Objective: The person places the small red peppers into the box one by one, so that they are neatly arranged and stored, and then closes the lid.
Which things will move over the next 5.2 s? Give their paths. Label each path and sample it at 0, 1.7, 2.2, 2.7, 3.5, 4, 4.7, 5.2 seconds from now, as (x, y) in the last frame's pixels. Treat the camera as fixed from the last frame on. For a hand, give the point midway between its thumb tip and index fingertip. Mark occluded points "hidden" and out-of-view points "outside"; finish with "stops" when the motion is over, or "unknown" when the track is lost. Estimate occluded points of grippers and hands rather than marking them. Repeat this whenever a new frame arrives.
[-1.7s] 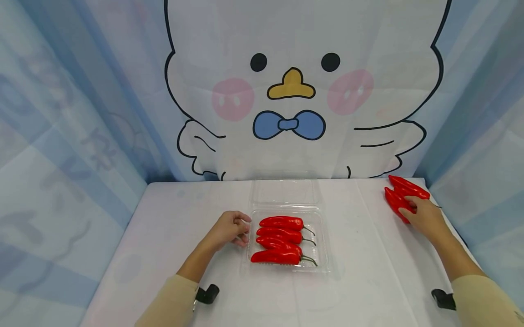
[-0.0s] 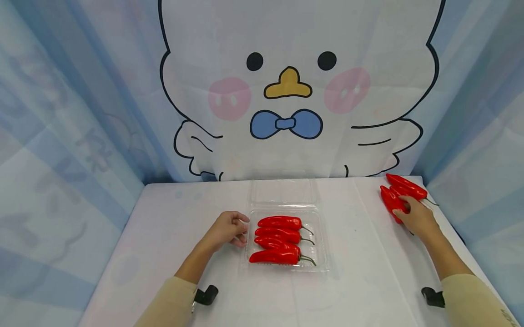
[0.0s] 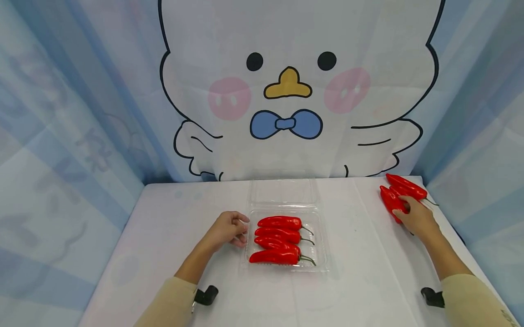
red chili pepper: (393, 203) (382, 200) (365, 198) (347, 199) (322, 204) (309, 209) (293, 213) (285, 215)
right hand: (398, 207) (386, 203) (369, 202) (352, 203) (328, 206) (314, 211) (301, 213) (293, 215)

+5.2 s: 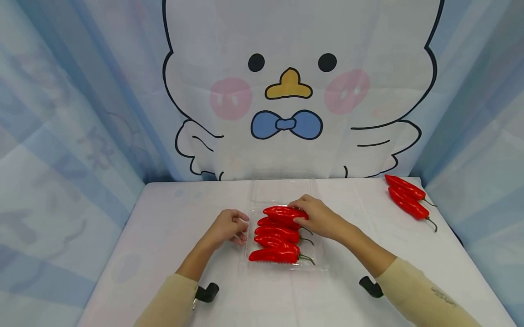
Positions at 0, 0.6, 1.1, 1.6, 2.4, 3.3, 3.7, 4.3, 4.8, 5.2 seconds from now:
red chili pepper: (285, 214) (279, 215) (278, 216) stops
right hand: (293, 214) (287, 216) (285, 217) (281, 218) (280, 218) (296, 208) (312, 203) (347, 200) (376, 200) (397, 198)

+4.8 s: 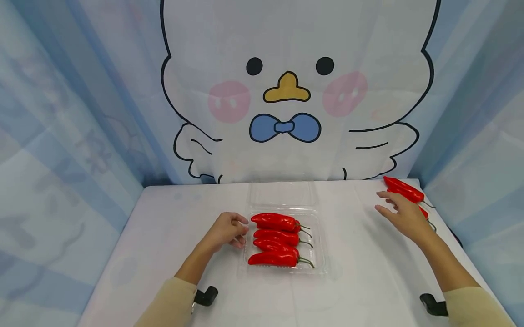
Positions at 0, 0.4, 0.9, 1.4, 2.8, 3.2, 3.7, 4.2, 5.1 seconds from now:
red chili pepper: (408, 203) (408, 203) (408, 203) (403, 204) (404, 202) (405, 202) (406, 203) (395, 204) (362, 199)
right hand: (375, 202) (396, 200) (408, 201) (411, 206) (411, 205) (412, 206) (414, 207) (403, 208) (371, 204)

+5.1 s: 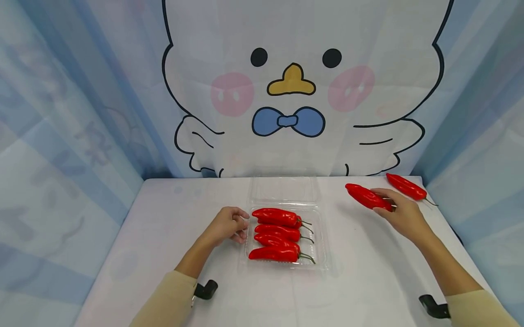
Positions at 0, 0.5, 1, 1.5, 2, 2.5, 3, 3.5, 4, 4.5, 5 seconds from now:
red chili pepper: (368, 197) (349, 196) (326, 200) (308, 206) (294, 213) (283, 218) (278, 222) (276, 225) (275, 227) stops
right hand: (374, 201) (356, 200) (334, 202) (316, 209) (301, 216) (289, 220) (284, 225) (283, 227) stops

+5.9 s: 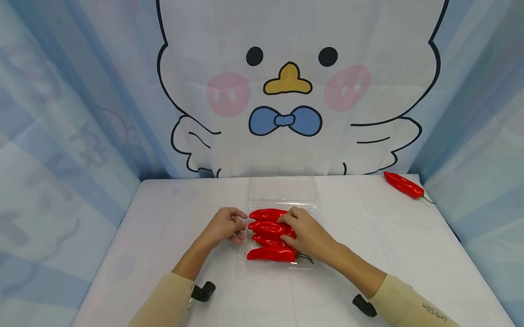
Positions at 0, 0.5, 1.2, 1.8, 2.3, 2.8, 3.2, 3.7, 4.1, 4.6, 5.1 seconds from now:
right hand: (281, 231) (281, 231) (281, 230) (283, 226) (294, 217) (312, 209) (330, 201) (358, 194) (375, 192) (395, 187) (403, 186)

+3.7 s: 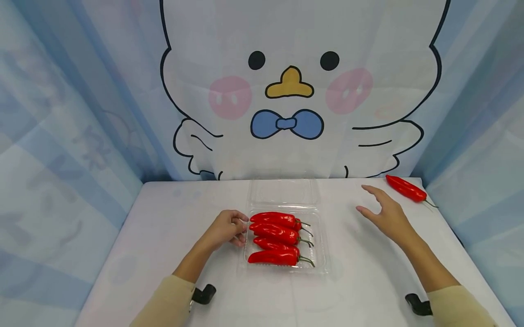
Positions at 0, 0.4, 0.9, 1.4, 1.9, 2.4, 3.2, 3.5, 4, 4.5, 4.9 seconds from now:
red chili pepper: (406, 188) (406, 188) (406, 188) (407, 187) (406, 186) (405, 186) (406, 189) (406, 189) (400, 191) (394, 191) (386, 189)
right hand: (359, 197) (377, 195) (397, 190) (405, 189) (410, 191) (409, 192) (411, 192) (412, 193) (408, 195) (399, 195) (393, 193)

